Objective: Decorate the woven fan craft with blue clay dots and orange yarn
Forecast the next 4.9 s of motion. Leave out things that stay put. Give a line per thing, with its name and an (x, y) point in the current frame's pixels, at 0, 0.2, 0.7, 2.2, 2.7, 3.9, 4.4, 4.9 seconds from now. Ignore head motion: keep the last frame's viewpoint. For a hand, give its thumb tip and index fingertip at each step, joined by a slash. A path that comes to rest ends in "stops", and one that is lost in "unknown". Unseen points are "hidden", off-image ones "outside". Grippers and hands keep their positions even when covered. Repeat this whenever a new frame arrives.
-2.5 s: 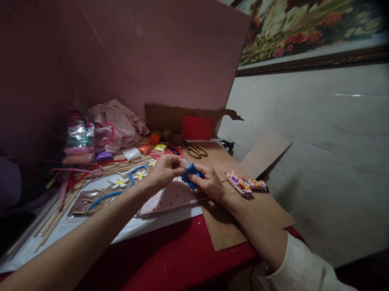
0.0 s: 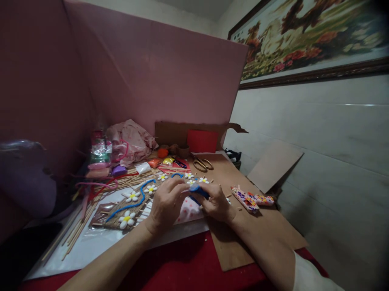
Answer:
blue clay in clear plastic bag: (198, 192) (198, 192) (198, 194) (193, 200) (194, 197) (194, 199) (194, 204) (195, 197)
left hand: (187, 191)/(191, 190) (188, 191)/(189, 193) (189, 191)/(192, 191) (189, 189)/(193, 192) (187, 190)/(189, 187) (191, 189)/(192, 190) (190, 191)/(193, 193) (180, 184)/(182, 188)
right hand: (193, 195)/(192, 194) (194, 193)/(192, 191) (195, 192)/(192, 194) (192, 194)/(195, 204) (193, 192)/(197, 202) (192, 193)/(198, 203) (191, 197)/(195, 207) (194, 191)/(202, 201)

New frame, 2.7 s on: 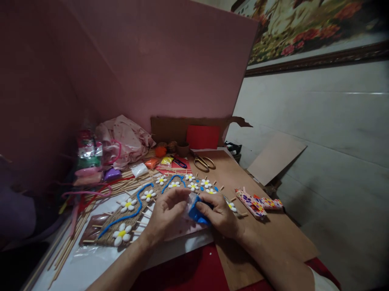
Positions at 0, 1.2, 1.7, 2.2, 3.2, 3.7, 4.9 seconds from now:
blue clay in clear plastic bag: (196, 209) (197, 212) (197, 217) (198, 209) stops
left hand: (189, 202)/(190, 197) (194, 202)/(195, 201) (192, 203)/(196, 203) (181, 195)/(182, 200) (192, 203)/(198, 199) (193, 203)/(195, 193) (193, 205)/(193, 197)
right hand: (196, 204)/(200, 214) (195, 205)/(202, 215) (194, 209)/(198, 219) (196, 202)/(206, 213) (195, 202)/(198, 211) (198, 197)/(194, 202) (198, 197)/(194, 202)

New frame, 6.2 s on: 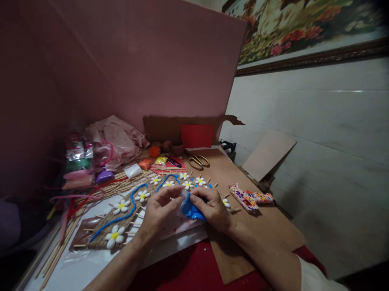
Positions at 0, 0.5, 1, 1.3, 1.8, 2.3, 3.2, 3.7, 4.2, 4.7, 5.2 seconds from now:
left hand: (184, 196)/(182, 187) (186, 201)/(186, 191) (182, 201)/(187, 199) (180, 202)/(187, 201) (184, 200)/(185, 201) (186, 199)/(185, 194) (184, 193)/(182, 197) (178, 193)/(180, 194) (180, 197)/(186, 199) (183, 196)/(182, 194) (184, 196)/(182, 200)

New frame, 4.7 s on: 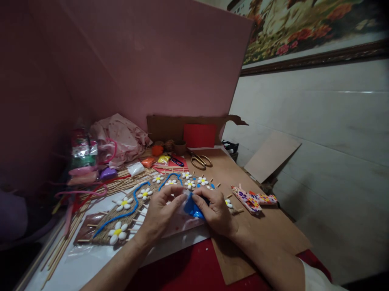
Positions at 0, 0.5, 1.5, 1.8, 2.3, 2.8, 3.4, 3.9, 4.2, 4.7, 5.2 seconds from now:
blue clay in clear plastic bag: (193, 206) (192, 206) (196, 196) (196, 197) (195, 198) (194, 199) (194, 201) (192, 204) stops
left hand: (185, 194)/(185, 192) (187, 194)/(185, 199) (182, 191)/(186, 196) (189, 194)/(187, 198) (191, 196)/(186, 202) (193, 199)/(188, 200) (191, 195)/(188, 201) (189, 193)/(188, 198) (189, 195)/(188, 200) (192, 199)/(189, 196) (188, 194)/(188, 201)
right hand: (194, 196)/(192, 201) (194, 196)/(192, 201) (200, 188)/(197, 194) (200, 190)/(196, 193) (200, 192)/(196, 193) (199, 192)/(195, 194) (198, 194)/(194, 196) (194, 197)/(191, 200) stops

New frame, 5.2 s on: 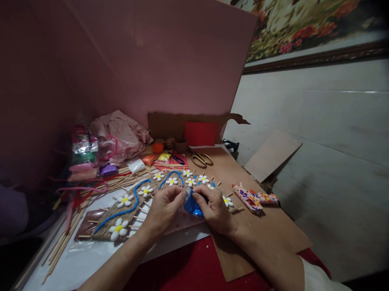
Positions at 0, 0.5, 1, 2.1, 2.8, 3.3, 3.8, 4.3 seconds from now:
blue clay in clear plastic bag: (192, 204) (192, 205) (193, 202) (198, 196) stops
left hand: (189, 192)/(189, 198) (189, 192)/(188, 198) (190, 193)/(186, 189) (188, 199)/(196, 196) (185, 194)/(194, 193) (187, 195)/(190, 195) (190, 199)/(186, 197) (189, 195)/(187, 200)
right hand: (194, 194)/(192, 199) (193, 196)/(191, 202) (195, 193)/(193, 199) (198, 187)/(196, 193) stops

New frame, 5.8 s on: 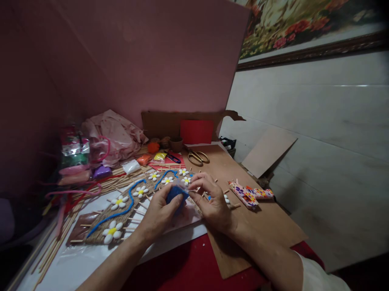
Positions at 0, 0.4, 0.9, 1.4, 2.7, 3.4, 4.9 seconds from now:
blue clay in clear plastic bag: (177, 196) (177, 200) (177, 200) (178, 200) (177, 201) (179, 204) (179, 206)
left hand: (187, 196)/(185, 194) (185, 193)/(185, 193) (186, 194)/(185, 192) (184, 194)/(183, 188) (184, 193)/(183, 190) (182, 190)/(182, 190) (183, 189)/(185, 196)
right hand: (191, 191)/(189, 191) (187, 194)/(188, 194) (188, 193)/(184, 190) (187, 197)/(188, 194) (184, 198)/(182, 193) (187, 197)/(183, 190) (188, 202)/(185, 191)

